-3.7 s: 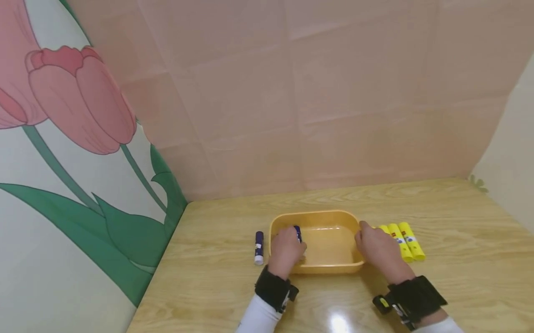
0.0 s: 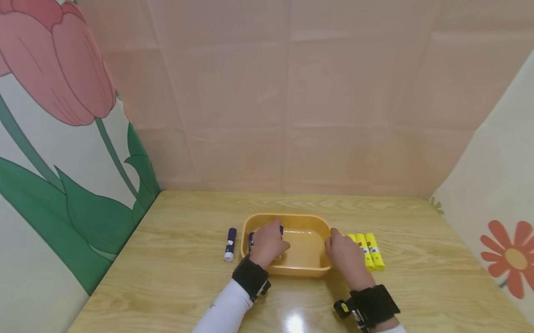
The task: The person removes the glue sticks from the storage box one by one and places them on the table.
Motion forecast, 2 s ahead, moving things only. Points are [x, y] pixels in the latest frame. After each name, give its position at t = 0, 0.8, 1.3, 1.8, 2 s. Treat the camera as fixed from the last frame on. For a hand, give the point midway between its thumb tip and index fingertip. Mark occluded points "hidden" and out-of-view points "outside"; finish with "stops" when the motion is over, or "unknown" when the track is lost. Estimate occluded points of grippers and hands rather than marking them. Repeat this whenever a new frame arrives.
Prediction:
dark blue glue stick: [281, 232] [279, 233] [278, 232] [274, 229] [270, 227]
left hand: [298, 234] [296, 229] [295, 228] [292, 227] [288, 224]

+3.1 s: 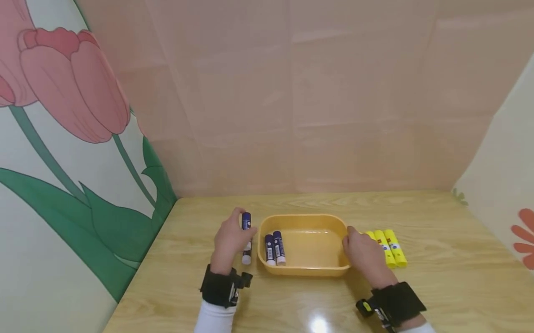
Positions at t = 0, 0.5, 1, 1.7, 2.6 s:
dark blue glue stick: [246, 228] [235, 231] [229, 234] [227, 238] hidden
left hand: [263, 219] [251, 223] [245, 225] [242, 229] unknown

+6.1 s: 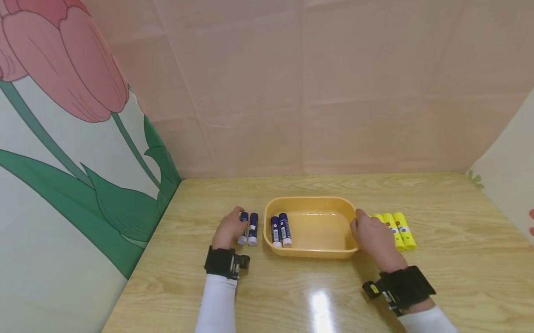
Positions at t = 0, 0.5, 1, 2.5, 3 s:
left hand: [259, 215] [258, 216] [258, 216] [262, 206] [302, 228]

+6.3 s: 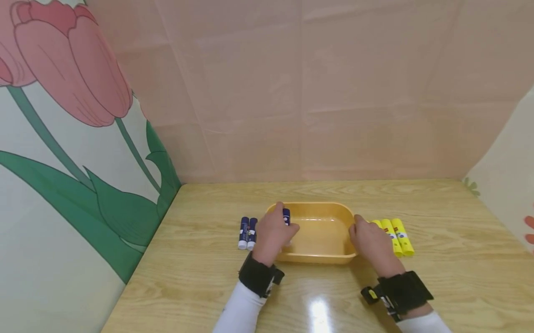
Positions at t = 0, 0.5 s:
dark blue glue stick: [286, 220] [273, 218]
left hand: [302, 214] [290, 213]

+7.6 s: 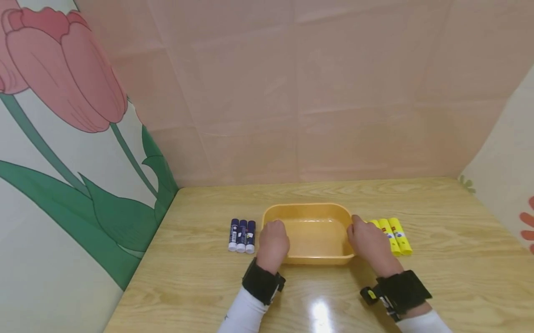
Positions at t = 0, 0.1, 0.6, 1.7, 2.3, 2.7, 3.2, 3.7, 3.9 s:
left hand: [295, 236] [294, 235] [295, 231] [296, 233] [299, 233] [299, 236] [302, 235] [301, 226] [300, 225]

